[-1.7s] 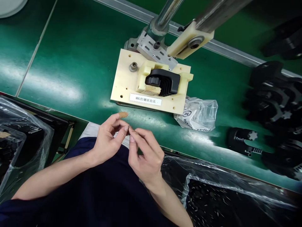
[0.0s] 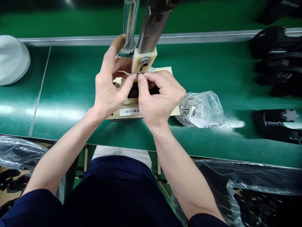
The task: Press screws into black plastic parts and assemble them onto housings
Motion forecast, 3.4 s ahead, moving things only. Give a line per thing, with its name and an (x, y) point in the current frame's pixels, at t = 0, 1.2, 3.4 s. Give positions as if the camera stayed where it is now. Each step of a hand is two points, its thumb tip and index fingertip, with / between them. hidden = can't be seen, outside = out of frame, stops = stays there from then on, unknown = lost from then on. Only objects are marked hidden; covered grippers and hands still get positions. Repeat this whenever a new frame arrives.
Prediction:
left hand: (143, 73)/(128, 32) (145, 73)/(131, 23) (131, 70)/(121, 26)

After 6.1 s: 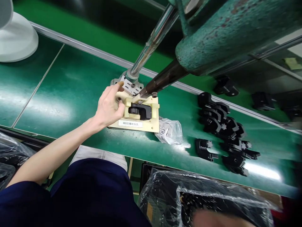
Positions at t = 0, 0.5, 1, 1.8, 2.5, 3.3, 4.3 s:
black curved plastic housing: (141, 111) (141, 111) (141, 111) (142, 136) (117, 159) (114, 157) (114, 156)
small metal screw: hidden hidden hidden (130, 125) (111, 153) (108, 150) (109, 149)
left hand: (119, 101)/(126, 83) (92, 117)/(98, 109) (93, 117)/(97, 110) (115, 138)/(119, 119) (110, 161)/(111, 146) (106, 155)/(110, 142) (107, 153)/(109, 143)

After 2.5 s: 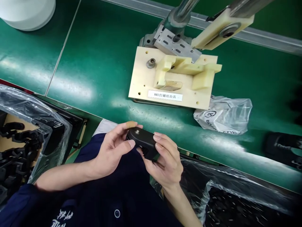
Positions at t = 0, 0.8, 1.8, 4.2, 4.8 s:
left hand: (135, 140)/(137, 124) (130, 134)/(135, 120) (132, 132)/(134, 121) (93, 44)/(104, 43) (93, 29)/(100, 22)
right hand: (141, 145)/(155, 143) (132, 148)/(141, 131) (131, 147)/(141, 130) unknown

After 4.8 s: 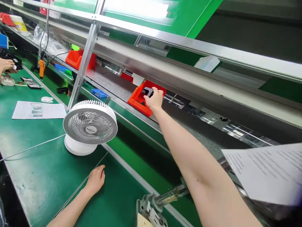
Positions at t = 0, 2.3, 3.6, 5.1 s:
left hand: (101, 170)/(105, 167) outside outside outside

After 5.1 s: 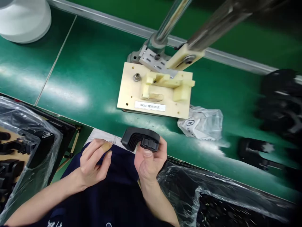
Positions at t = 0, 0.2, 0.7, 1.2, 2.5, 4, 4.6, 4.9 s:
black curved plastic housing: (141, 138) (141, 144) (152, 136) (164, 88) (155, 93) stops
small metal screw: hidden hidden hidden hidden (209, 124) (169, 125) (174, 128) (180, 133)
left hand: (109, 150)/(116, 145) (123, 151)/(128, 137) (148, 142)/(148, 124) (137, 103)/(141, 93) (143, 104)/(143, 77) (164, 126)/(178, 124) (180, 126)/(168, 111) (185, 133)/(170, 115)
right hand: (143, 147)/(150, 133) (141, 148)/(149, 131) (152, 142)/(156, 123) (160, 95)/(163, 77) (216, 125)/(209, 126) (168, 127)/(171, 126) (222, 127)/(221, 125) (183, 137)/(182, 135)

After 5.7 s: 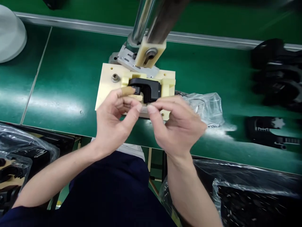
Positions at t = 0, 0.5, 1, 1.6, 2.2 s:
small metal screw: (144, 105) (140, 68) stops
left hand: (143, 104)/(136, 91) (133, 59)/(134, 41) (135, 67)/(147, 34) (137, 65)/(140, 56) (139, 65)/(152, 37)
right hand: (149, 103)/(146, 108) (143, 67)/(138, 72) (147, 66)/(138, 70) (147, 65)/(144, 72) (149, 65)/(144, 72)

